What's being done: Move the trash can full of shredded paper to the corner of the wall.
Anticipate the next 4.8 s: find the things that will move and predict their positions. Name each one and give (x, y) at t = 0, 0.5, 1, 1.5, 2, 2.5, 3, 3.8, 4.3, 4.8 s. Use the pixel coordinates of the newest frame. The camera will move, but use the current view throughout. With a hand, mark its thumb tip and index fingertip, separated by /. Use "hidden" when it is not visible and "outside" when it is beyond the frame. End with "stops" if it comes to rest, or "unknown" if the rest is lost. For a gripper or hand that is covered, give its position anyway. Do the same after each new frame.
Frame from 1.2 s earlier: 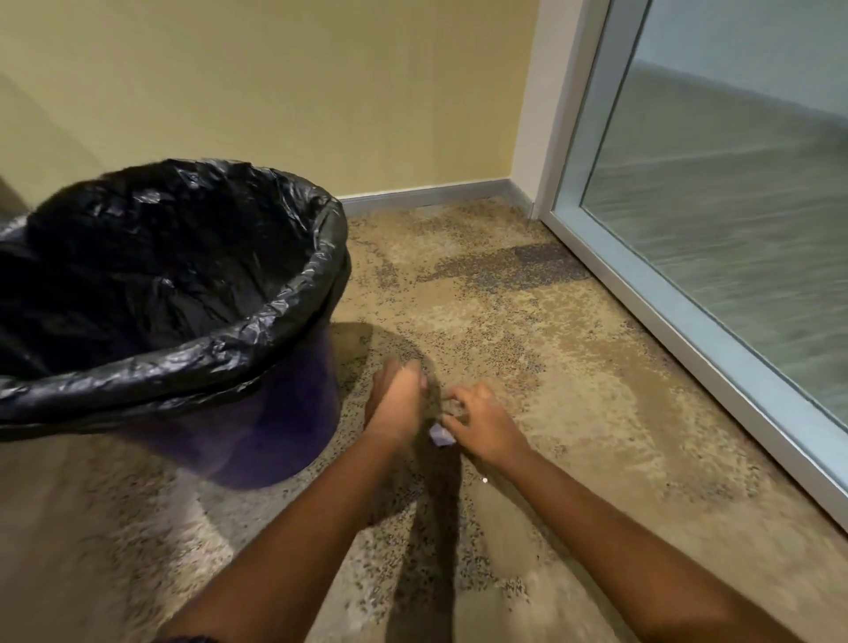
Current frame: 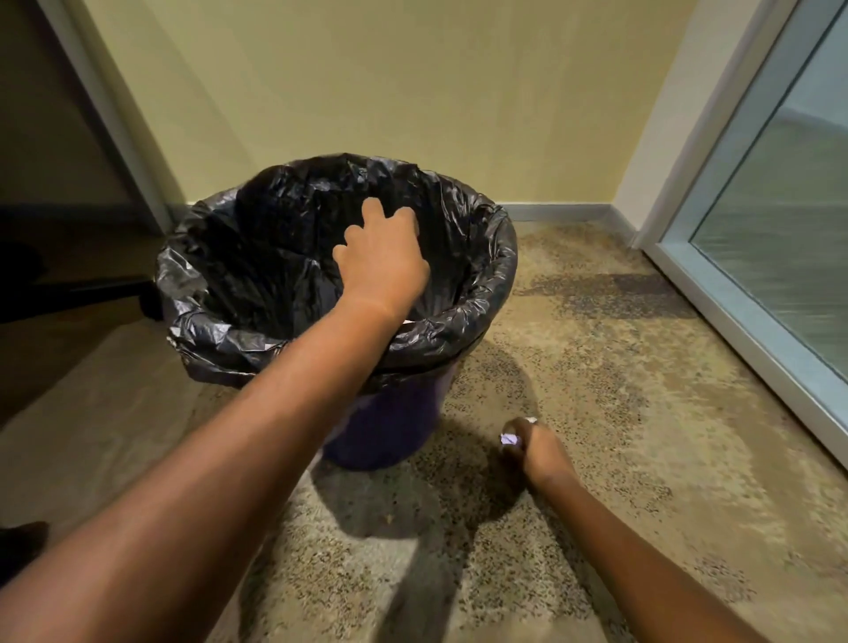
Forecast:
purple trash can with black liner: (347, 298) (347, 298) (347, 298) (352, 291) (349, 276) (344, 238) (352, 299) (496, 35) outside (630, 69)
small pale purple paper scrap: (511, 436) (596, 197) hidden hidden hidden hidden hidden hidden hidden hidden
left hand: (400, 246)/(404, 225) (380, 207)/(394, 191) (220, 269)/(190, 217) (204, 266)/(178, 233) (186, 249)/(165, 214) (136, 251)/(128, 271) (183, 294)/(192, 298) outside/(308, 8) outside (533, 69)/(537, 55)
right hand: (512, 443)/(504, 444) (583, 184)/(592, 182) (450, 234)/(436, 179) (488, 241)/(489, 233) (483, 244)/(512, 229) (523, 225)/(552, 235) (478, 292)/(495, 290) outside outside (758, 51)/(769, 20)

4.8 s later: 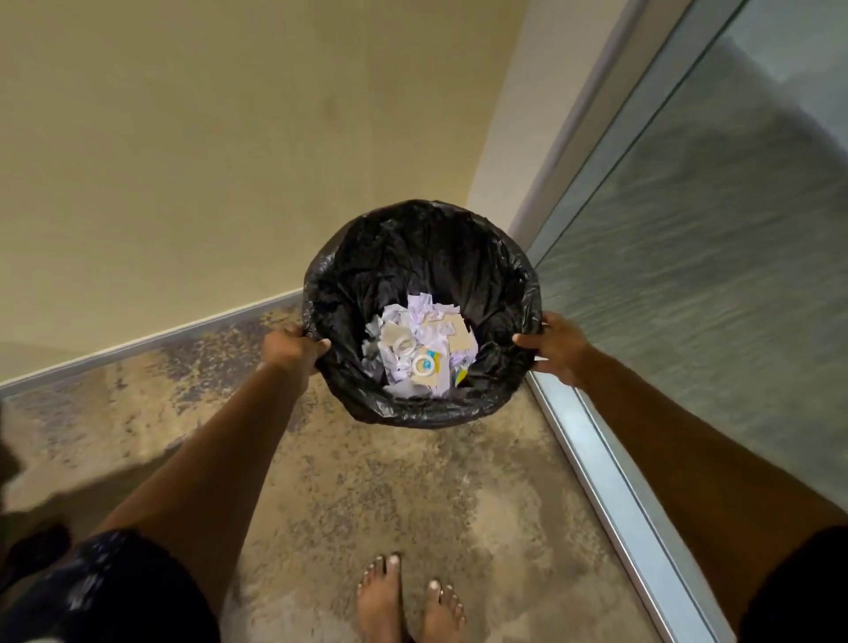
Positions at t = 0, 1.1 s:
purple trash can with black liner: (421, 313) (435, 298)
left hand: (326, 344)/(326, 333) (368, 321)/(349, 296)
right hand: (514, 344)/(519, 325) (503, 317)/(521, 298)

